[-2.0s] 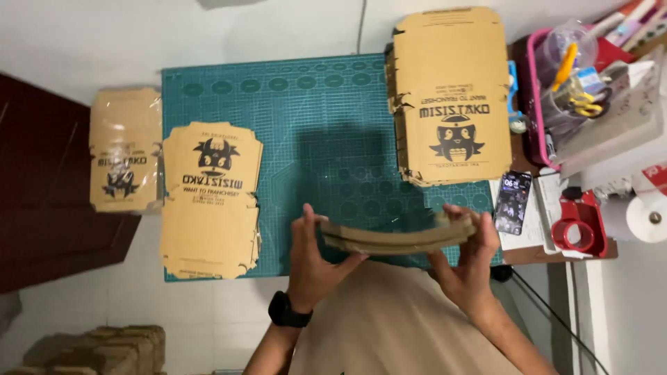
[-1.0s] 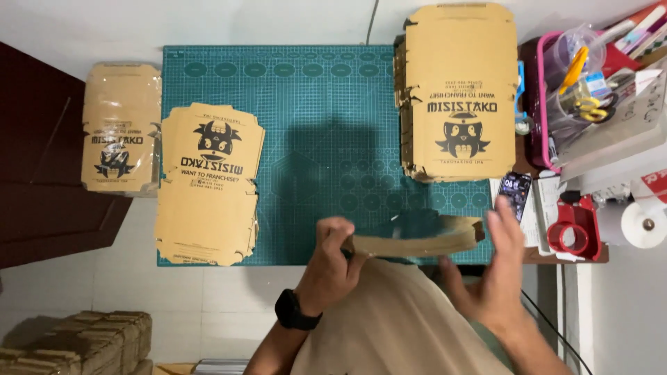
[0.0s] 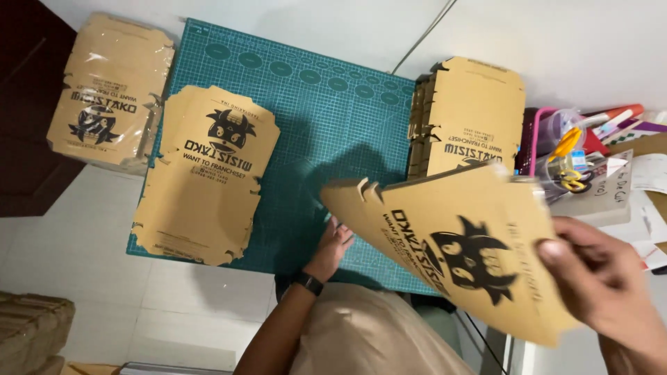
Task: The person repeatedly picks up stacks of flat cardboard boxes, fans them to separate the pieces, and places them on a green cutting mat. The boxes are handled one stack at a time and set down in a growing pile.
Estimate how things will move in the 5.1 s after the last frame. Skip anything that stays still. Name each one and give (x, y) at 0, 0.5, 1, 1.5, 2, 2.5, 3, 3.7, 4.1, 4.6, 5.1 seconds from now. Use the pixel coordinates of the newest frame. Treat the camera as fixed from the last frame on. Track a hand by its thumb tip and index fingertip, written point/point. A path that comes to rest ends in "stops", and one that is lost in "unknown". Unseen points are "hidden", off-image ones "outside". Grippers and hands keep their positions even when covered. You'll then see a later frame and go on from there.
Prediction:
stack of flat printed cardboard boxes: (453, 248) (412, 262) (380, 261) (436, 308) (453, 349) (475, 373) (483, 373) (506, 366) (482, 356) (433, 365) (429, 372)
left hand: (338, 228)/(339, 208) (305, 240)/(317, 203) (277, 232)/(309, 218) (345, 206)/(344, 164) (445, 263)/(388, 264) (452, 285)/(397, 278) (468, 292)/(413, 286) (485, 280)/(429, 280) (469, 281)/(454, 266) (425, 289)/(413, 282) (403, 293)/(401, 284)
right hand: (544, 243)/(525, 232) (530, 280)/(494, 272) (491, 275)/(440, 256) (466, 343)/(425, 306) outside outside/(494, 365) outside/(499, 362) outside/(561, 327) outside/(490, 371) outside outside/(491, 355)

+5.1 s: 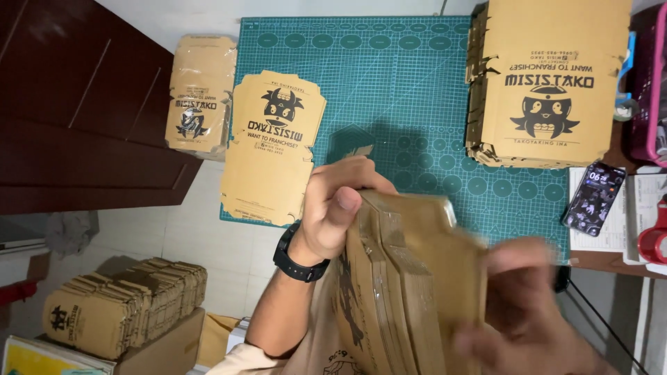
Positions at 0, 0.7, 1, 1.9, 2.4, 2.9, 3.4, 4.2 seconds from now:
stack of flat printed cardboard boxes: (409, 283) (447, 266) stops
left hand: (350, 192)/(391, 206) (402, 169)/(426, 190) (405, 162)/(432, 186) (398, 164)/(437, 178) (397, 172)/(446, 155) (399, 169)/(447, 154) (400, 166)/(447, 149) (397, 171)/(444, 151)
right hand: (456, 338)/(491, 275) (505, 355)/(517, 301) (507, 312)/(557, 264) (488, 347)/(508, 299) (480, 359)/(503, 308) (494, 352)/(509, 307) (466, 348)/(495, 308) (503, 314)/(517, 285)

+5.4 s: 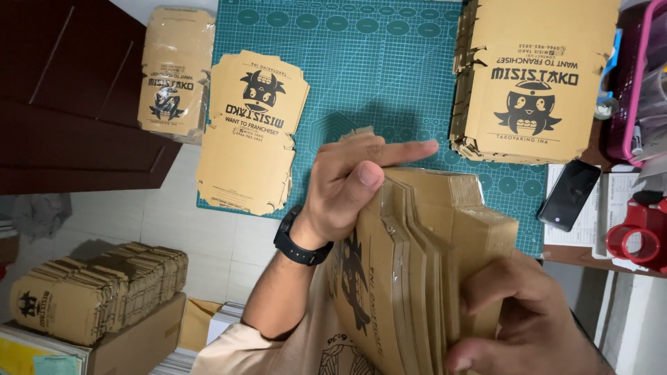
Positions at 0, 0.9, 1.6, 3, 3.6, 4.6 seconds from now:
left hand: (372, 168)/(423, 148) (378, 172)/(424, 146) (391, 174)/(433, 149) (392, 165)/(431, 140) (386, 172)/(426, 144) (361, 182)/(411, 141)
right hand: (447, 359)/(473, 315) (434, 358)/(468, 327) (441, 369)/(472, 313) (443, 335)/(473, 306) (439, 364)/(461, 306) (415, 346)/(461, 316)

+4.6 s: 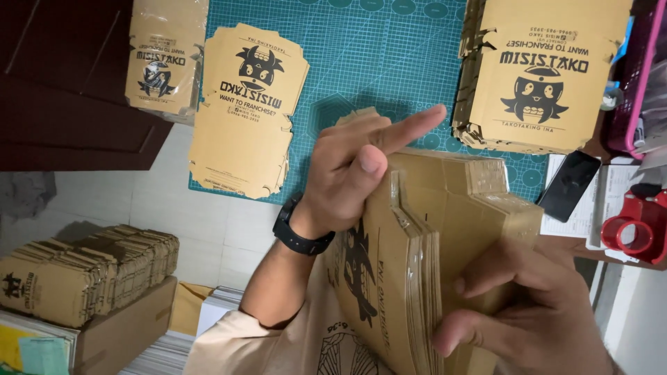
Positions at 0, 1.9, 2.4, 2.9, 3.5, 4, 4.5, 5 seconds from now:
stack of flat printed cardboard boxes: (429, 258) (419, 232) hidden hidden (549, 67) (556, 58) (539, 65) (556, 54)
thin bunch of flat printed cardboard boxes: hidden (258, 196) (224, 132) (240, 124) (282, 53) stops
left hand: (376, 160)/(430, 118) (188, 177)/(131, 165) (156, 21)/(166, 60) (199, 53)/(186, 61) (395, 59)/(390, 43) outside outside (530, 122)/(495, 81)
right hand: (423, 334)/(473, 305) (475, 264)/(456, 211) unknown

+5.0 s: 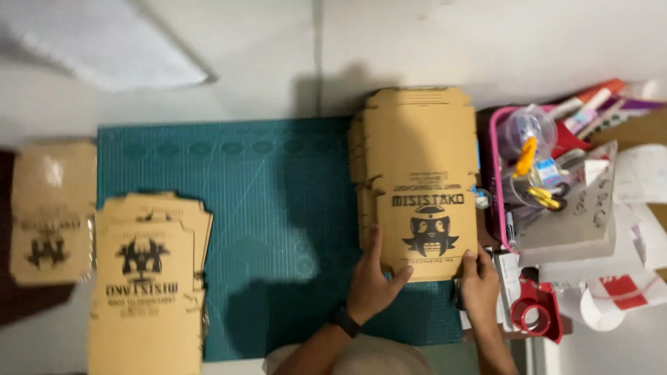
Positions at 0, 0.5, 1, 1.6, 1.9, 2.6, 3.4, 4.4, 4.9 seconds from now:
stack of flat printed cardboard boxes: (423, 185) (432, 177) (433, 168) (429, 179) stops
stack of flat printed cardboard boxes: (156, 208) (156, 208) (156, 208) (156, 208) (156, 208) (180, 295) (169, 277) stops
left hand: (410, 270)/(376, 226) (389, 276)/(379, 240) (397, 278)/(385, 239) (300, 298)/(278, 280) outside outside (116, 368)/(122, 364) (107, 369)/(114, 367) outside/(101, 369)
right hand: (470, 253)/(475, 244) (439, 285)/(463, 229) (439, 280)/(455, 225) (433, 266)/(449, 224) (248, 257)/(238, 242) (125, 239)/(154, 219) (105, 219)/(145, 207) (94, 229)/(130, 198) (105, 222)/(136, 218)

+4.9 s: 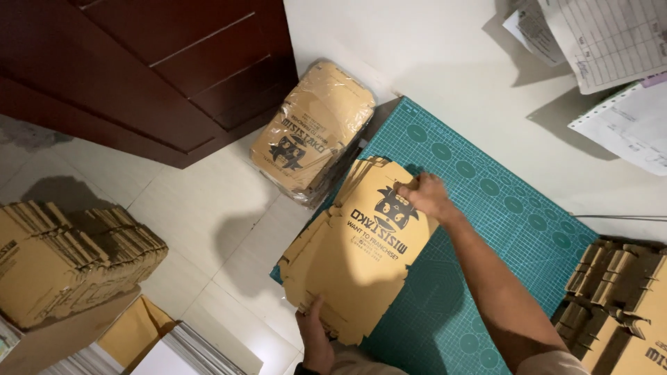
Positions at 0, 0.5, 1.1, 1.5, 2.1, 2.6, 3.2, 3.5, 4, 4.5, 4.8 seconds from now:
stack of flat printed cardboard boxes: (363, 250) (361, 249) (358, 266) (425, 314) outside outside outside outside outside outside outside
left hand: (321, 295)/(312, 292) (326, 320)/(324, 294) (321, 300)/(313, 288) (369, 323)/(362, 289) (457, 363)/(452, 340) outside/(487, 367) outside/(471, 368) outside/(466, 347) outside/(477, 370) outside outside
right hand: (397, 185)/(416, 197) (399, 182)/(415, 189) (423, 196)/(433, 200) (534, 327)/(526, 310) outside outside outside outside outside outside outside

